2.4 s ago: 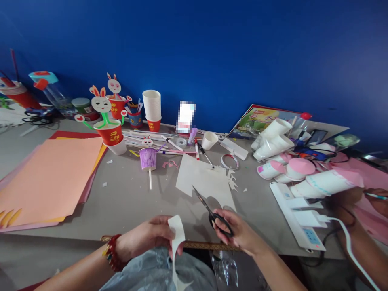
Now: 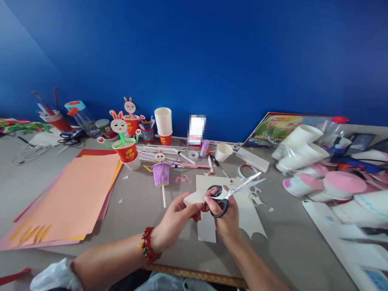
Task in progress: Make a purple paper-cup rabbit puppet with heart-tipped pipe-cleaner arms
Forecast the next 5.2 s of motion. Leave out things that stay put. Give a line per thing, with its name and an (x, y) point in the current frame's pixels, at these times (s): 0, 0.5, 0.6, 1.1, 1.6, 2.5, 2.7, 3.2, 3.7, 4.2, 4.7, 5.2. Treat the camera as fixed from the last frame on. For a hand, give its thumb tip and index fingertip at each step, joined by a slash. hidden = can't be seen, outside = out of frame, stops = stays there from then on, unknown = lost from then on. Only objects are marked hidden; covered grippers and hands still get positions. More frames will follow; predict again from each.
black-handled scissors: (227, 196) (221, 188) (218, 188) (196, 204) (195, 203) (196, 203) (196, 203) (196, 204) (200, 206) stops
small white paper piece: (195, 198) (196, 197) (192, 190) (186, 187) (186, 186) (186, 187) (186, 187) (186, 187) (188, 189) stops
left hand: (203, 203)/(202, 206) (192, 195)/(187, 199) (187, 191)/(183, 195) (181, 187)/(178, 192) (182, 187)/(178, 193) (181, 187)/(178, 193) (181, 188)/(178, 194) (181, 187)/(178, 193) (184, 189)/(181, 196) stops
right hand: (206, 196)/(213, 195) (209, 191)/(210, 191) (212, 191)/(206, 194) (191, 212)/(194, 213) (189, 211)/(198, 214) (190, 209)/(198, 214) (190, 210)/(199, 214) (190, 210)/(198, 215) (197, 215)/(204, 219) (199, 214)/(205, 219) stops

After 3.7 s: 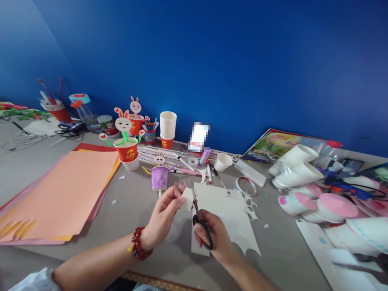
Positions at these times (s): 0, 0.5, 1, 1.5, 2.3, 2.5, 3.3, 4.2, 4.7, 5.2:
right hand: (195, 225)/(200, 230) (197, 224)/(201, 230) (197, 224)/(202, 230) (197, 224)/(203, 229) (197, 223)/(204, 228) (197, 223)/(204, 228) (198, 225)/(202, 228) (198, 223)/(204, 227) stops

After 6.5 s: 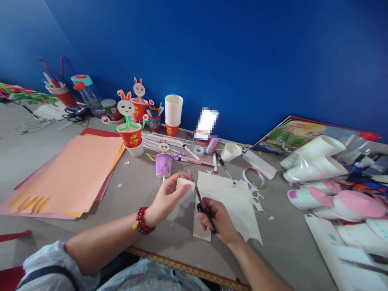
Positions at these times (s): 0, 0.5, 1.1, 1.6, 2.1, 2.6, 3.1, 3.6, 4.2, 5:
black-handled scissors: (202, 205) (203, 206) (203, 206) (204, 205) (204, 205) (204, 205) (204, 205) (214, 197) (219, 197) (200, 207)
small white paper piece: (187, 185) (187, 186) (187, 186) (187, 185) (187, 185) (186, 183) (185, 181) (197, 202) (203, 202) (192, 183)
left hand: (191, 183)/(189, 188) (191, 184)/(185, 190) (193, 184)/(189, 190) (194, 186)/(190, 191) (194, 186)/(191, 190) (194, 185)/(190, 188) (192, 183)/(190, 183) (199, 208)/(195, 210) (204, 207)/(202, 210) (194, 186)/(193, 191)
right hand: (193, 214)/(205, 216) (198, 213)/(208, 217) (195, 215)/(209, 217) (196, 214)/(208, 217) (196, 213)/(210, 218) (196, 213)/(211, 217) (197, 210)/(211, 214) (203, 203)/(204, 203) (206, 201)/(208, 206) (195, 214)/(196, 217)

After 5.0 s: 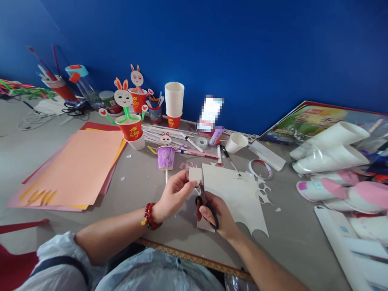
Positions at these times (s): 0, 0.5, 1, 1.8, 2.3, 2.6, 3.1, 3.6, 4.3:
right hand: (199, 207)/(200, 209) (198, 205)/(200, 208) (198, 204)/(200, 208) (199, 204)/(203, 208) (201, 205)/(206, 209) (201, 205)/(206, 209) (202, 205)/(211, 209) (199, 205)/(213, 208) (200, 206)/(215, 209)

